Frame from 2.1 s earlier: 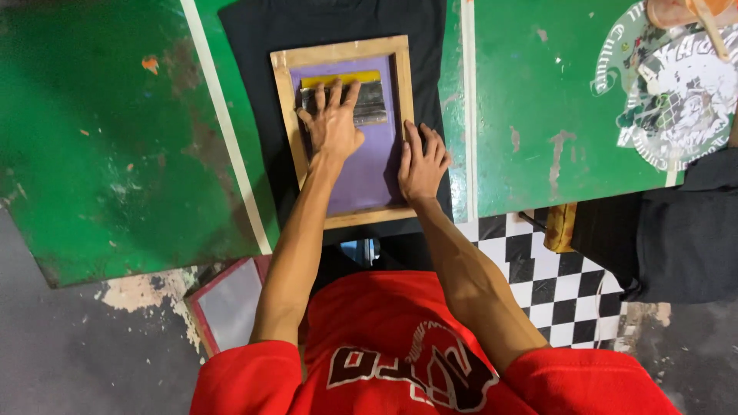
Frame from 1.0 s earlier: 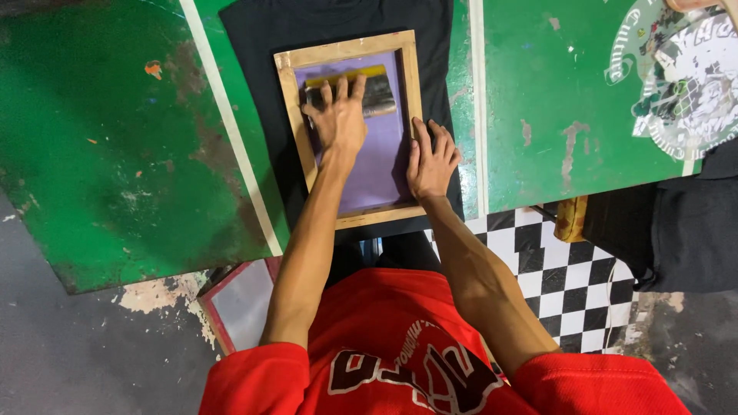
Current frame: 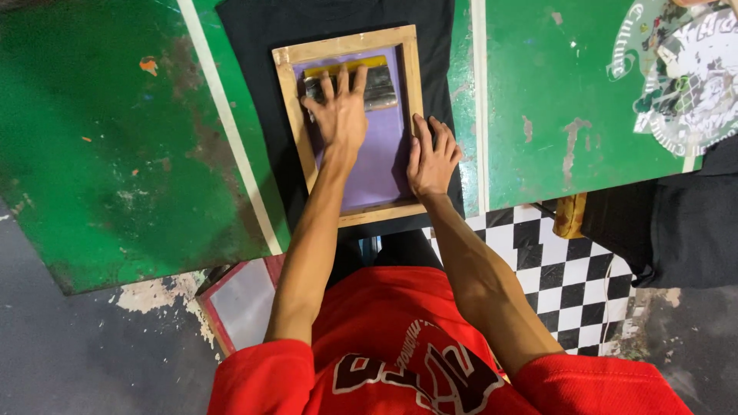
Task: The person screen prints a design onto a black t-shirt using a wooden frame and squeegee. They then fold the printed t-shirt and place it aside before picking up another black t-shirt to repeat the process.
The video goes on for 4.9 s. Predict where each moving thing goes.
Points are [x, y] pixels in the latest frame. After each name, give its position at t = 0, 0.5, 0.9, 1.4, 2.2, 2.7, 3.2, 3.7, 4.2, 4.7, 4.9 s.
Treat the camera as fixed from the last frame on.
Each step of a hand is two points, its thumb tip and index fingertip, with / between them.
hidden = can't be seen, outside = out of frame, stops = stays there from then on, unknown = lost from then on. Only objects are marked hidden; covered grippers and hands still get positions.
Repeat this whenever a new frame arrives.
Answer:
squeegee with yellow blade: [348, 86] [361, 198] [351, 109] [354, 128] [351, 87] [364, 183] [360, 133] [346, 119] stops
left hand: [350, 113]/[363, 66] [362, 212]/[374, 178] [359, 139]/[369, 93] [358, 150]/[368, 111] [350, 110]/[366, 67] [364, 194]/[373, 158] [360, 152]/[369, 103] [357, 174]/[355, 129] [347, 224]/[334, 205] [337, 223]/[327, 207] [332, 235]/[321, 218]
right hand: [414, 141]/[416, 117] [416, 137]/[416, 112] [417, 140]/[417, 116] [416, 142]/[416, 118] [416, 143]/[417, 119] [414, 140]/[415, 117] [415, 139]/[416, 116] [418, 145]/[421, 122] [420, 145]/[425, 119] [408, 216]/[410, 196] [408, 223]/[411, 204]

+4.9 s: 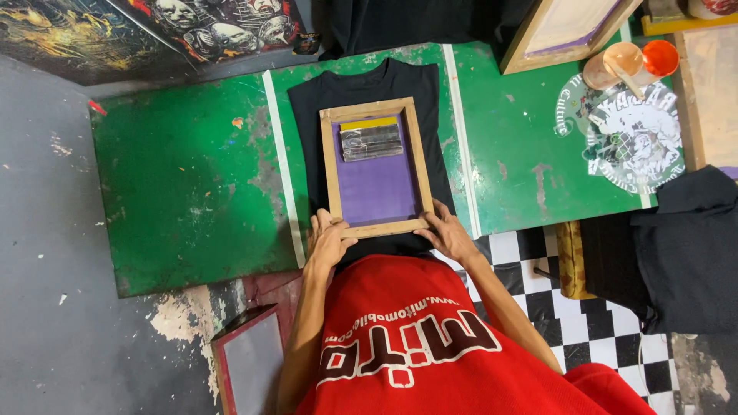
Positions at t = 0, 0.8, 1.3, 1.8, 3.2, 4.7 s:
small wooden frame with purple screen: [376, 168] [374, 153] [377, 160] [372, 163] [372, 163] [538, 148]
left hand: [356, 242]/[347, 229] [347, 218]/[337, 205] [355, 233]/[347, 221] [384, 238]/[369, 202] [389, 224]/[386, 188] [494, 169]/[479, 169]
right hand: [417, 232]/[419, 218] [418, 206]/[423, 191] [418, 223]/[422, 210] [391, 229]/[396, 220] [384, 222]/[384, 218] [565, 165]/[573, 157]

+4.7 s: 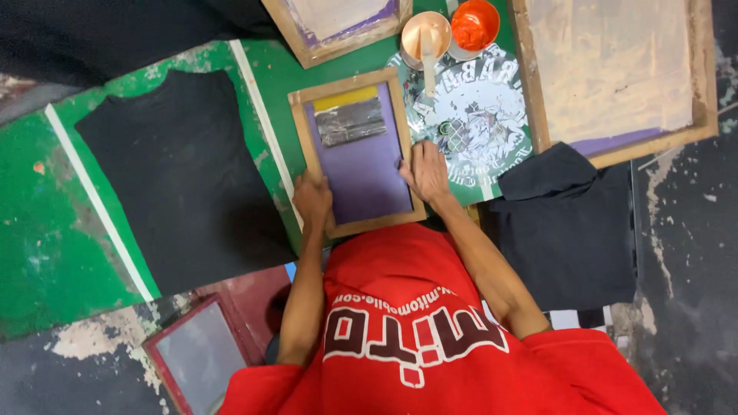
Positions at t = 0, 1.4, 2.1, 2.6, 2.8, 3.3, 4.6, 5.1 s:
small wooden frame with purple screen: [356, 152] [353, 104] stops
black t-shirt: [184, 184] [194, 165] [184, 202] [350, 233] [461, 241] [520, 249] [482, 235] hidden
stack of black t-shirts: [565, 236] [565, 236] [565, 236] [565, 236] [565, 236] [565, 236] [484, 243] [499, 221]
left hand: [324, 177]/[313, 177] [167, 208]/[157, 201] [91, 216]/[86, 215] [241, 168]/[237, 148] [364, 177]/[375, 157] [556, 162]/[574, 140] [462, 215]/[459, 219] [495, 206]/[478, 210]
right hand: [401, 163]/[414, 151] [250, 177]/[272, 169] [266, 206]/[272, 203] [433, 306]/[453, 310] [493, 320]/[507, 325] [563, 305]/[574, 312] [510, 227]/[508, 225] [515, 260]/[524, 236]

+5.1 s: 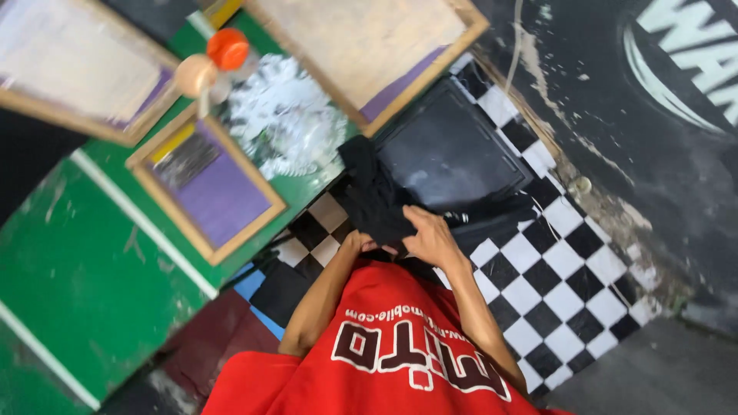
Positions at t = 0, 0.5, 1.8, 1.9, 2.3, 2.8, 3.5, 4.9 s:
stack of black t-shirts: [386, 213] [353, 270] outside outside outside outside outside outside
black t-shirt: hidden hidden hidden hidden hidden outside outside [90, 370]
left hand: [387, 202]/[390, 212] [328, 245]/[339, 245] outside outside outside outside outside [66, 406]/[66, 397]
right hand: [408, 237]/[400, 213] [368, 399]/[336, 381] outside outside outside outside outside [118, 349]/[126, 321]

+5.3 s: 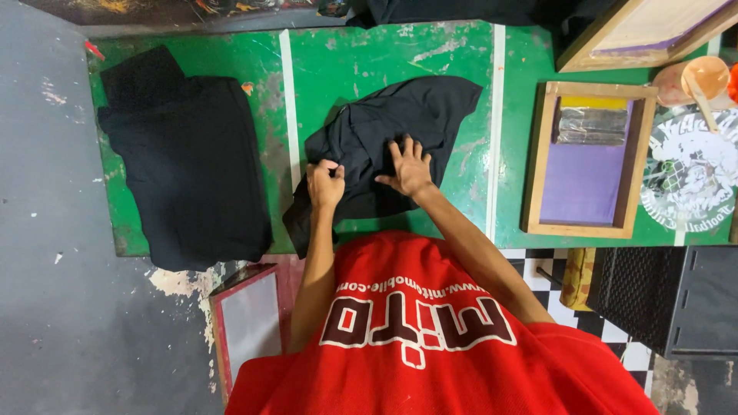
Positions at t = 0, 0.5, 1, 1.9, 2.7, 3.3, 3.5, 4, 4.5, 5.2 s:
black t-shirt: [381, 152] [400, 175] [397, 182] [398, 191] [400, 184] [397, 193] [384, 187] [395, 179] [385, 173] [415, 160]
left hand: [341, 167]/[334, 166] [345, 163]/[335, 138] [371, 203]/[378, 165] [387, 152]/[376, 123] [410, 148]/[399, 152] [401, 159]/[412, 162] [350, 120]/[354, 137] [409, 153]/[388, 169] [363, 76]/[369, 93] [417, 167]/[407, 162]
right hand: [378, 182]/[390, 144] [479, 159]/[479, 158] [408, 188]/[405, 169] [429, 170]/[424, 171] [421, 175]/[419, 133] [415, 188]/[407, 184] [419, 199]/[403, 178] [418, 195]/[414, 194] [417, 192]/[442, 203] [441, 176]/[456, 110]

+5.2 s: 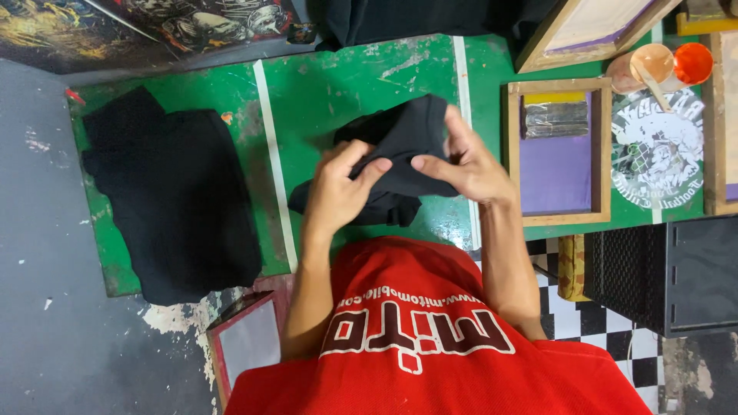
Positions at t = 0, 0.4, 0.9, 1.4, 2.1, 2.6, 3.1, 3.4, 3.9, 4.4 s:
black t-shirt: [386, 156] [411, 145] [405, 133] [410, 166] [423, 160] [402, 167] [400, 171] [390, 170] [404, 175] [391, 178]
left hand: [388, 161]/[379, 158] [373, 158]/[358, 162] [384, 192]/[357, 191] [371, 155]/[393, 170] [384, 173]/[396, 183] [322, 197]/[330, 189] [317, 225]/[315, 192] [324, 228]/[324, 220] [337, 196]/[344, 197] [299, 208]/[312, 208]
right hand: [413, 168]/[417, 106] [466, 90]/[465, 81] [411, 39]/[437, 22] [464, 166]/[400, 179] [393, 178]/[406, 153] [439, 185]/[446, 193] [432, 200]/[420, 178] [411, 211]/[421, 212] [380, 201]/[394, 201] [393, 189]/[403, 175]

